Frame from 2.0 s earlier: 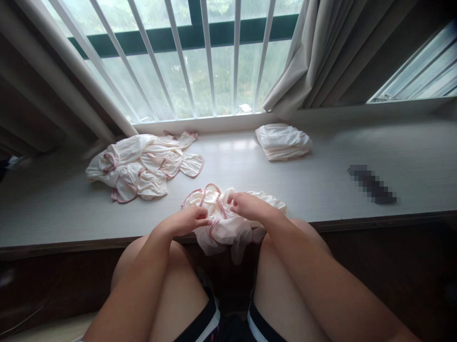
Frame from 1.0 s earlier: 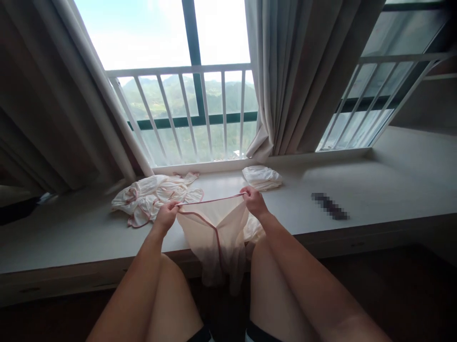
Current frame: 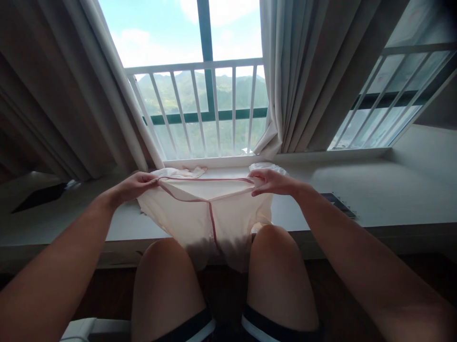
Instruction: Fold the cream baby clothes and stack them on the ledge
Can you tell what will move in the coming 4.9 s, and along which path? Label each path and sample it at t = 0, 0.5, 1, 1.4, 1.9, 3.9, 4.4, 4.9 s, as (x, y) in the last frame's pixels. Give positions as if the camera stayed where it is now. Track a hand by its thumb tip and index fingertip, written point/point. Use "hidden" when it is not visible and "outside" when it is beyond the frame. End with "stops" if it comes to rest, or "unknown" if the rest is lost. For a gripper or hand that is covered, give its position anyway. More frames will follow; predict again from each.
cream long-sleeved top with pink trim: (213, 219) (218, 214) (223, 212) (224, 208) (222, 206) (223, 217) stops
left hand: (164, 181)/(164, 187) (194, 173)/(192, 177) (219, 182)/(220, 184) (233, 189)/(232, 192) (232, 187)/(231, 192) (214, 198)/(212, 199) (221, 193)/(221, 194) (226, 202)/(224, 195)
right hand: (250, 194)/(251, 185) (242, 175)/(245, 178) (235, 180)/(236, 179) (236, 183)/(235, 181) (234, 183)/(234, 182) (235, 208)/(233, 203) (235, 208)/(233, 203) (239, 215)/(232, 201)

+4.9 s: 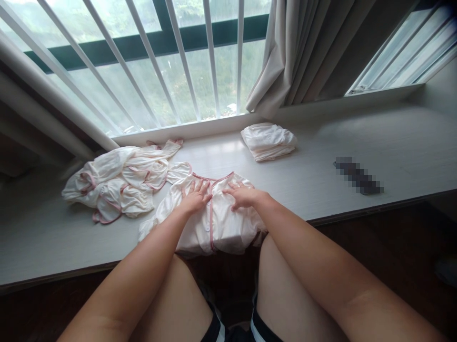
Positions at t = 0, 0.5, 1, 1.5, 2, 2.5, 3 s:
cream long-sleeved top with pink trim: (212, 217) (211, 221) (214, 219) (221, 211) stops
left hand: (213, 194)/(209, 182) (202, 205)/(202, 193) (183, 215)/(179, 201) (186, 208)/(186, 194) (177, 196)/(176, 195) (175, 254)/(179, 217) (178, 246)/(181, 223)
right hand: (232, 213)/(221, 191) (222, 206)/(224, 189) (239, 209)/(242, 189) (249, 194)/(242, 178) (246, 189)/(243, 180) (272, 231)/(255, 196) unknown

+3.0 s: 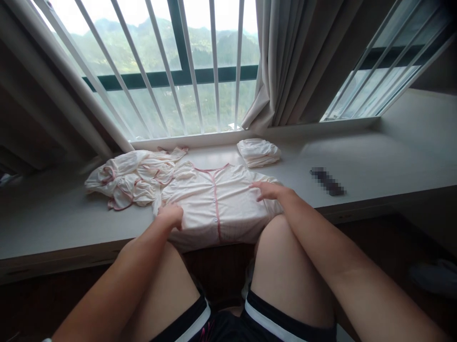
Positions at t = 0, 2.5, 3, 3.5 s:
left hand: (180, 228)/(183, 210) (216, 194)/(215, 197) stops

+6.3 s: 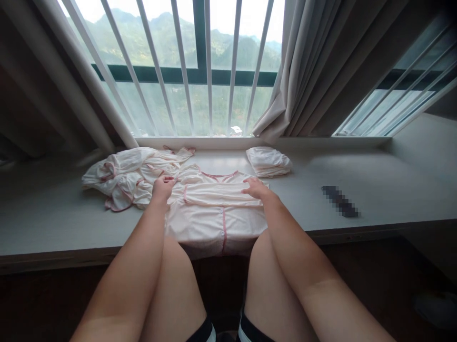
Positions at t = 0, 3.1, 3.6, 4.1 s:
left hand: (176, 181)/(173, 180) (100, 221)/(91, 224) unknown
right hand: (241, 193)/(244, 183) (228, 189)/(229, 183) (230, 191)/(231, 183) (231, 192)/(232, 184)

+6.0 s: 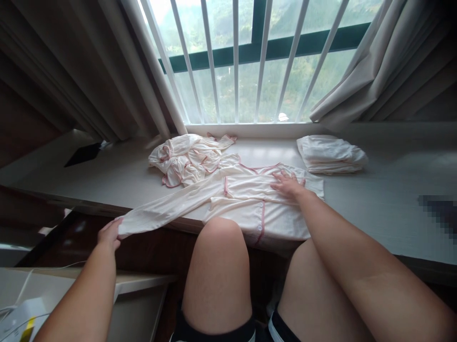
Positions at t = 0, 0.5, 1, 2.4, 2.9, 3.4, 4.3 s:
right hand: (270, 184)/(273, 174) (271, 182)/(275, 172) (305, 153)/(307, 150) unknown

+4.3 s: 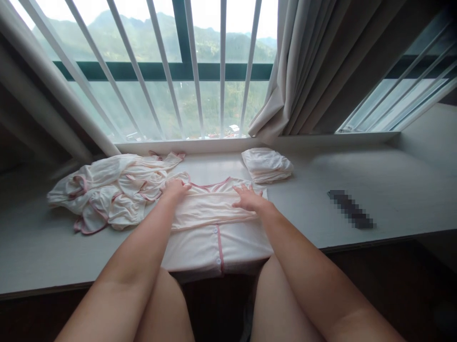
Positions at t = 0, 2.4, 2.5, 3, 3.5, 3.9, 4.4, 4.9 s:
cream long-sleeved top with pink trim: hidden (218, 228) (218, 229) (223, 293) (223, 292) (213, 225) (213, 212) (212, 213)

